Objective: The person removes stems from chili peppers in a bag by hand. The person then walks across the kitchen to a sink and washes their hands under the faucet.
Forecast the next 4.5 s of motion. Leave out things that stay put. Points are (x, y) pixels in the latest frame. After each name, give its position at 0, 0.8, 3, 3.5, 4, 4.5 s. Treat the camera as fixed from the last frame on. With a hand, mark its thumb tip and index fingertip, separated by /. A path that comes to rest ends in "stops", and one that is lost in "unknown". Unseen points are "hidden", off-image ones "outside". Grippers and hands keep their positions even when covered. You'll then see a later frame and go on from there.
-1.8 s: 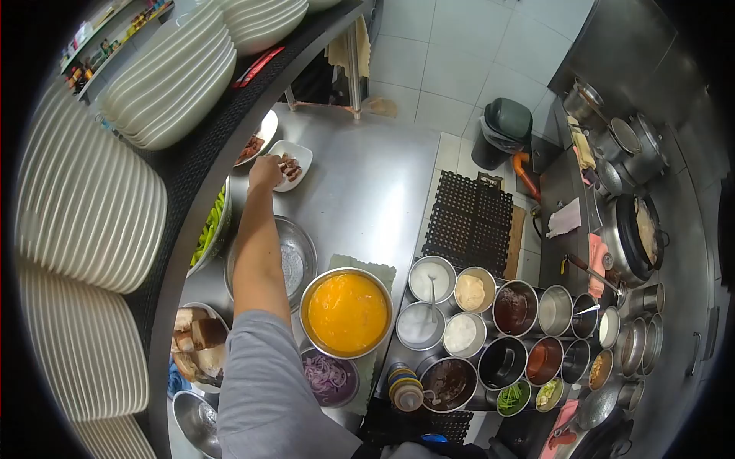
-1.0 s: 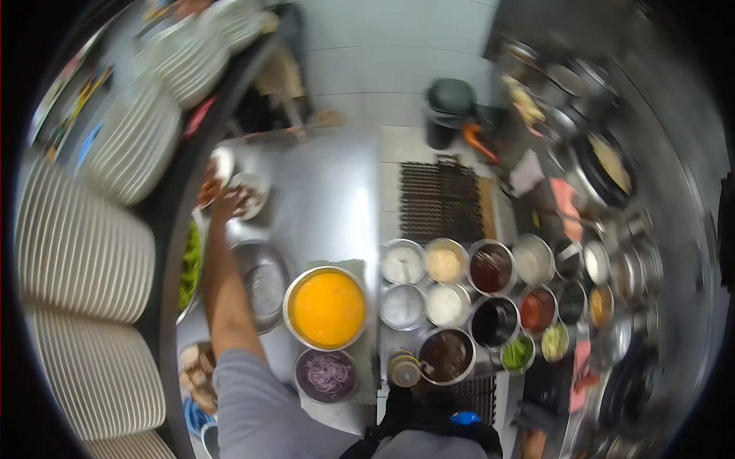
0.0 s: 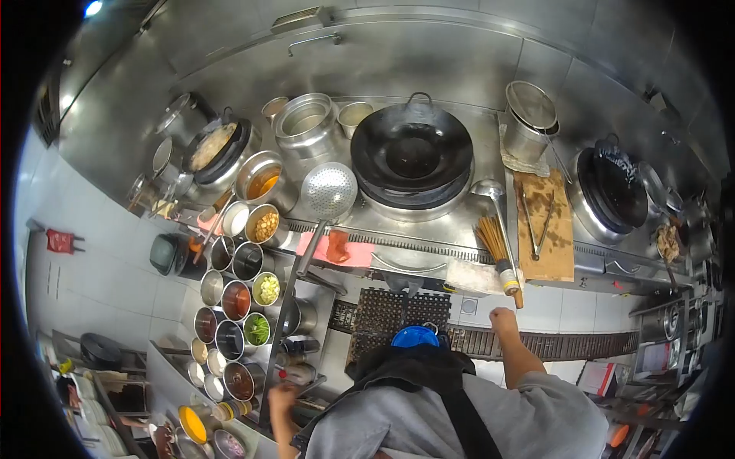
left hand: (292, 388)/(289, 387) (379, 349)/(372, 343) (670, 243)/(669, 237) (642, 196)/(640, 193) (696, 249)/(695, 247) unknown
right hand: (488, 313)/(489, 314) (551, 328)/(552, 331) (657, 355)/(655, 356) (638, 389)/(635, 392) (672, 400)/(663, 415) unknown

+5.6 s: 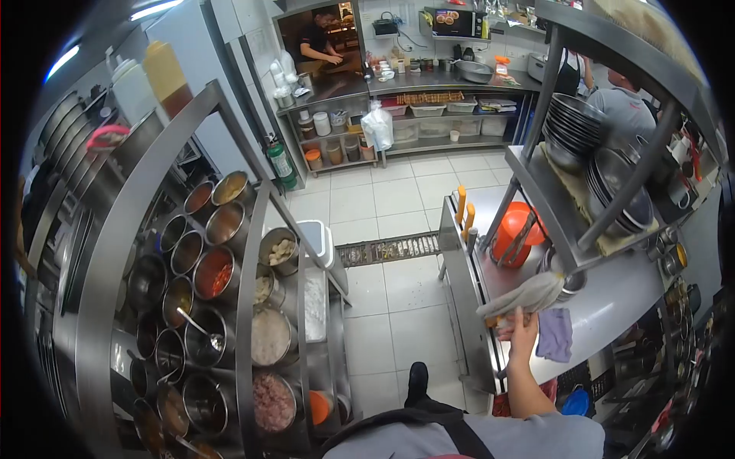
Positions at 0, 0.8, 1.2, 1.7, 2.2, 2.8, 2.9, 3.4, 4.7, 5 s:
left hand: (339, 425)/(336, 423) (348, 346)/(347, 346) (339, 317)/(338, 321) (335, 290)/(332, 299) (336, 268)/(335, 275) (331, 282)/(332, 286) (330, 287)/(330, 291) (344, 351)/(343, 351) (320, 213)/(318, 218) (305, 209)/(304, 213)
right hand: (518, 309)/(519, 307) (453, 256)/(455, 250) (402, 207)/(404, 205) (393, 188)/(396, 190) (398, 192)/(401, 195) (384, 197)/(386, 198) (381, 199)/(384, 200) (387, 223)/(389, 225) (370, 155)/(373, 158) (346, 149)/(347, 151)

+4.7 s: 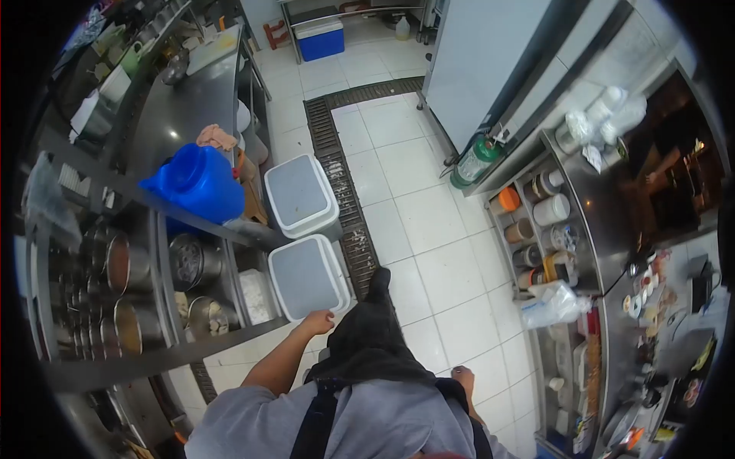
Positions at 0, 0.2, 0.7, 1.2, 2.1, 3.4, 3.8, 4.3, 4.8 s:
left hand: (332, 322)/(332, 314) (345, 287)/(344, 282) (349, 124)/(348, 123) (301, 184)/(301, 190) (270, 83)/(270, 86) (308, 34)/(307, 36) (313, 33)/(309, 34) (312, 39)/(311, 34) (304, 42)/(303, 40)
right hand: (455, 366)/(454, 367) (474, 317)/(473, 318) (464, 167)/(463, 172) (457, 109)/(460, 113) (405, 50)/(407, 52) (349, 24)/(350, 26) (346, 29)/(348, 31) (351, 28)/(351, 31) (350, 39)/(350, 41)

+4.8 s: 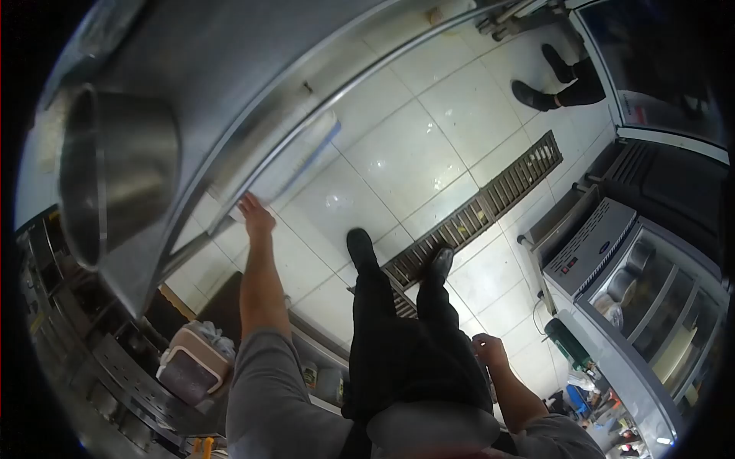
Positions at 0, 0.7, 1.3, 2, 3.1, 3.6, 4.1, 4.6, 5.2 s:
blue cooler with white lid: (294, 161) (311, 190) (343, 240) (464, 326) hidden hidden hidden hidden hidden
left hand: (265, 211)/(250, 194) (406, 217)/(382, 196) (371, 242)/(370, 245) (349, 235)/(358, 245) (242, 369)/(245, 370) (286, 368)/(284, 361) (242, 366)/(236, 346) unknown
right hand: (475, 338)/(474, 336) (471, 328)/(471, 326) (495, 327)/(493, 324) (499, 359)/(498, 356) (485, 340)/(485, 336) (472, 338)/(473, 331) (526, 178)/(523, 181) unknown

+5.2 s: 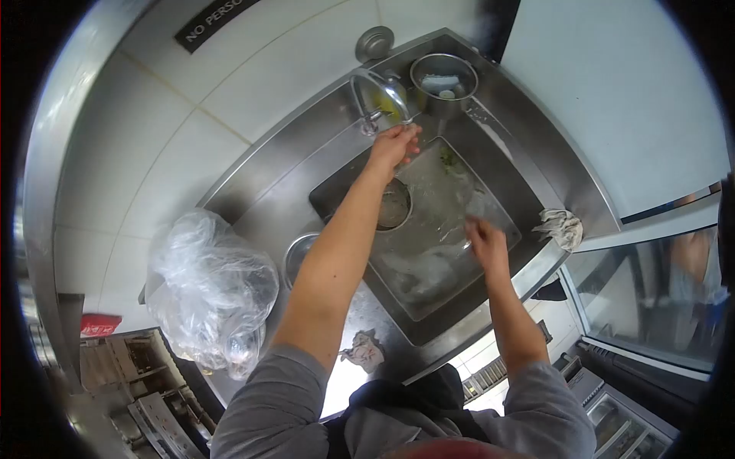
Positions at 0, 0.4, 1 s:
chrome faucet handle: (372, 120) (379, 120) (357, 134)
left hand: (415, 126)/(417, 131) (399, 135)/(392, 115) (397, 389)/(403, 372)
right hand: (469, 224)/(470, 217) (479, 306)/(478, 300) (425, 329)/(426, 318)

